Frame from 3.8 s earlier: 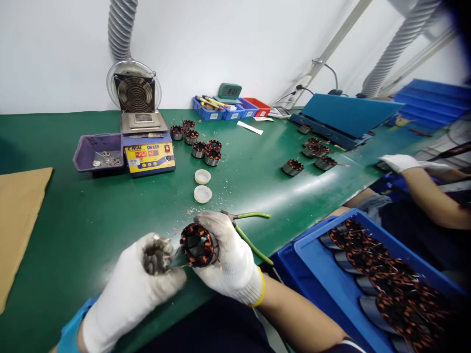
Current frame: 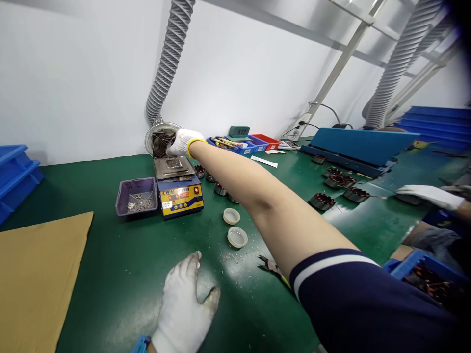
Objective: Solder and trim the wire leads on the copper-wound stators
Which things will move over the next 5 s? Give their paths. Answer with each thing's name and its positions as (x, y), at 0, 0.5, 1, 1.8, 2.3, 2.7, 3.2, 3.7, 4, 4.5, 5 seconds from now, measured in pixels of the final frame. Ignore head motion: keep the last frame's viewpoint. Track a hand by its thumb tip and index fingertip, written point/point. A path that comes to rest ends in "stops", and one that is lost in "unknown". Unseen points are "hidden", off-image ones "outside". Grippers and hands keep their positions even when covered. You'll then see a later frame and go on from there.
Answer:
copper-wound stator: (173, 145) (207, 217) (207, 299) (224, 342) outside outside outside outside outside outside outside
green-handled cutting pliers: (274, 268) (274, 268) (274, 268) (290, 272) (272, 314) (272, 320) (272, 326) (278, 327) (279, 327) (282, 333) (278, 332)
left hand: (207, 285)/(198, 255) (214, 290)/(191, 251) (230, 315)/(212, 286) outside/(231, 309) outside/(238, 313) outside/(260, 312) outside/(260, 312) outside/(253, 312) outside/(262, 317) outside/(267, 327) outside/(261, 323)
right hand: (168, 150)/(175, 145) (193, 234)/(198, 203) (255, 337)/(243, 265) (306, 277)/(299, 266) (289, 327)/(259, 282) (289, 330)/(260, 291) (289, 338)/(267, 308) (300, 345)/(274, 305) (303, 340)/(280, 305) (305, 350)/(287, 320) (296, 347)/(290, 332)

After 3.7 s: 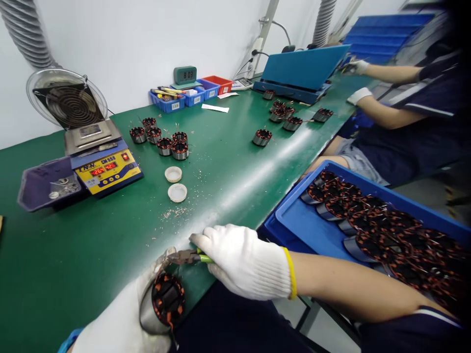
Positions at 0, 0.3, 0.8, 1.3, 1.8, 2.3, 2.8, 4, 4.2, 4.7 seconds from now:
copper-wound stator: (163, 302) (167, 304) (168, 309) (168, 307) (162, 303) (163, 303) (162, 291) (133, 261) stops
green-handled cutting pliers: (195, 258) (198, 257) (196, 261) (196, 261) (201, 257) (196, 259) (196, 251) (189, 240) stops
left hand: (165, 333)/(179, 254) (171, 332)/(183, 255) (170, 333)/(186, 261) (167, 340)/(185, 259) (182, 329)/(186, 253) (189, 291)/(189, 257) (171, 315)/(173, 251) (149, 258)/(124, 247) (149, 260)/(123, 249) (149, 260)/(121, 249)
right hand: (211, 263)/(198, 242) (217, 258)/(204, 239) (214, 266)/(207, 248) (209, 265)/(209, 256) (210, 261)/(201, 242) (205, 262)/(198, 245) (204, 258)/(203, 248) (193, 245)/(186, 219) (192, 246)/(186, 221) (189, 248)/(187, 225)

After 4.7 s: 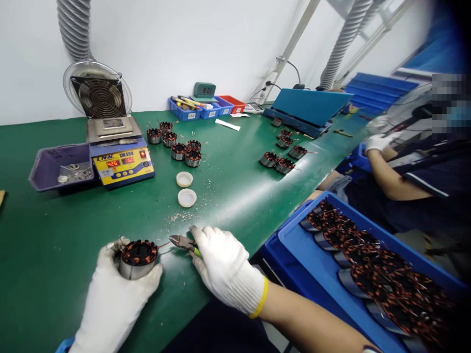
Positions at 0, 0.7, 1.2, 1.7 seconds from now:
right hand: (195, 254)/(194, 230) (198, 256)/(199, 237) (197, 255)/(198, 238) (208, 254)/(210, 252)

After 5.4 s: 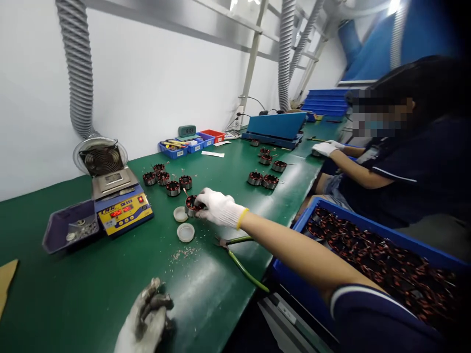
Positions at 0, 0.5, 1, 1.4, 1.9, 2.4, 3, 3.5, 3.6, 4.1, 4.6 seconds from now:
copper-wound stator: (195, 206) (128, 318) (154, 330) (165, 343) outside outside (136, 321) outside outside (135, 344) (133, 341)
left hand: (162, 296)/(154, 280) (151, 312)/(111, 299) (170, 322)/(167, 310) (177, 341)/(156, 312) (172, 339)/outside (160, 320)/(166, 344) (126, 313)/(141, 299) unknown
right hand: (196, 215)/(196, 207) (176, 327)/(173, 296) (187, 316)/(192, 316) (186, 290)/(196, 313) (201, 344)/(195, 323) (202, 348)/(196, 329) (164, 306)/(162, 309) outside outside (143, 325)/(156, 314) (138, 309)/(154, 307)

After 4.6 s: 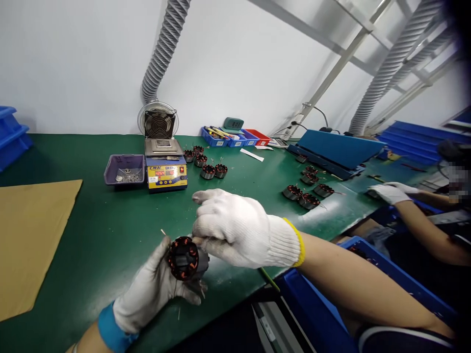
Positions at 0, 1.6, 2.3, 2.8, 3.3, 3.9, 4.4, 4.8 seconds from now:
copper-wound stator: (187, 259) hidden (183, 246) (185, 272) (190, 270) (188, 258) (180, 251) (187, 259)
right hand: (194, 239)/(203, 245) (209, 247)/(204, 241) (202, 232)/(200, 237) (195, 256)/(194, 264) (197, 245)/(199, 253) (199, 231)/(202, 241) (208, 245)/(205, 239) (209, 256)/(203, 252)

